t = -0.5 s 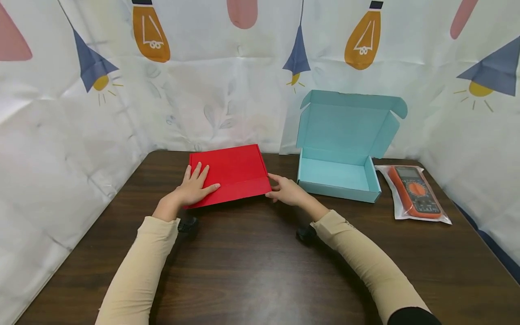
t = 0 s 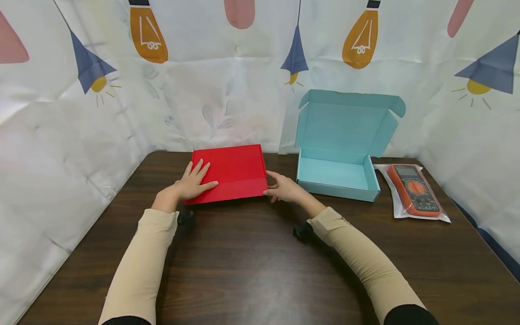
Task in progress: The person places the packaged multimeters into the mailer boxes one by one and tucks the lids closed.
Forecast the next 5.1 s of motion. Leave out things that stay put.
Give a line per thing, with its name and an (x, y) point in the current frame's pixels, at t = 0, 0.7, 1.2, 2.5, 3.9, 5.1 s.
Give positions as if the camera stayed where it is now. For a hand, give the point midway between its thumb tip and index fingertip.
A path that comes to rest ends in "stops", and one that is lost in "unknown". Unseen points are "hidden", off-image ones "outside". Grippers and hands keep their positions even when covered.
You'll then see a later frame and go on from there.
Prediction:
left hand: (202, 174) (204, 170) (204, 172) (182, 188) stops

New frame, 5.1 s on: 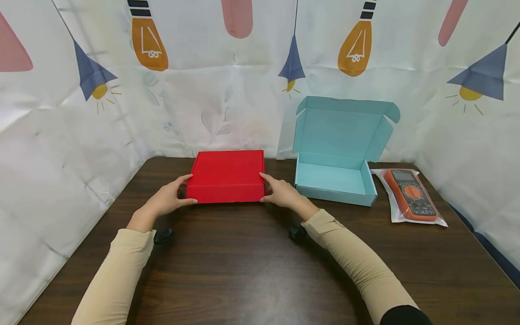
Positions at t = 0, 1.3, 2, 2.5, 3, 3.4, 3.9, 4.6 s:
left hand: (184, 190) (191, 185) (194, 183) stops

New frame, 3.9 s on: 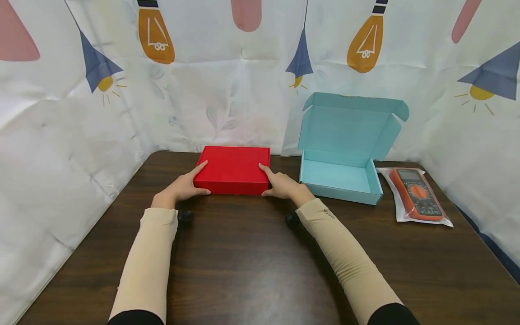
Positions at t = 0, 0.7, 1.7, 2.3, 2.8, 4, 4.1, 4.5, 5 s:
left hand: (197, 176) (198, 175) (196, 175) (196, 174) (197, 175) (224, 159) (229, 160) (250, 159) (273, 157)
right hand: (253, 181) (253, 180) (252, 180) (252, 179) (252, 178) (296, 176) (304, 173) (335, 165) (363, 159)

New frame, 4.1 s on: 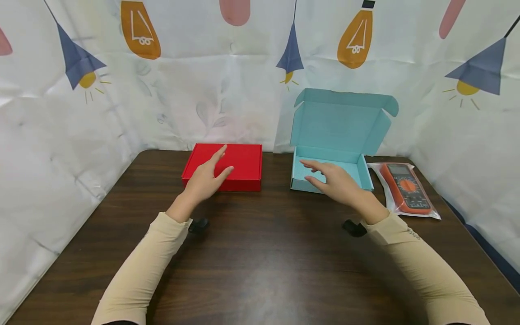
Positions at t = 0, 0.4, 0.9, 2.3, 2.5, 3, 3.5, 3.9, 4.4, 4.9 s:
orange multimeter in plastic bag: (405, 188) (405, 188) (405, 188) (405, 188) (406, 187) (406, 187) (407, 186) (411, 186) (418, 185) (421, 183)
left hand: (219, 158) (241, 157) (265, 155) (295, 166) stops
right hand: (297, 170) (327, 162) (354, 156) (385, 172) (386, 174) (388, 173) (388, 172) (392, 173) (400, 172) (399, 169)

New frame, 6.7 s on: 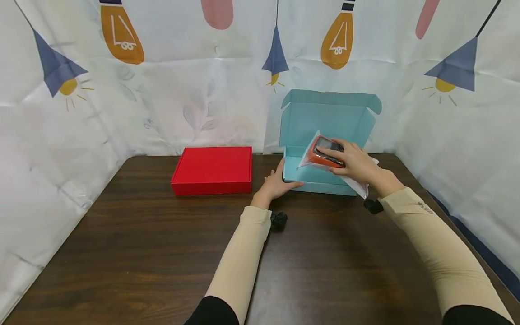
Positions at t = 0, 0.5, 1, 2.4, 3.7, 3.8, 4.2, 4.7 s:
orange multimeter in plastic bag: (340, 159) (328, 155) (323, 156) (322, 164) (318, 169) stops
right hand: (319, 160) (307, 160) (303, 163) (303, 171) (300, 172) (300, 172) (302, 172) (309, 171)

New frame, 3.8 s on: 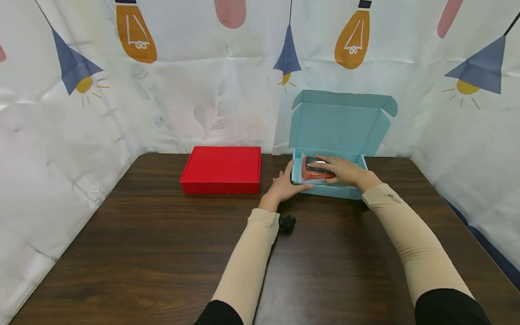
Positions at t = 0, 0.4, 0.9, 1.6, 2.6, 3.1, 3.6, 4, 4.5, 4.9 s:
left hand: (295, 172) (295, 172) (294, 171) (286, 152) (284, 131) (285, 135) (287, 138) (285, 141) stops
right hand: (309, 174) (312, 174) (319, 173) (348, 159) (376, 139) (377, 138) (371, 146) (369, 147) (365, 149) (364, 151)

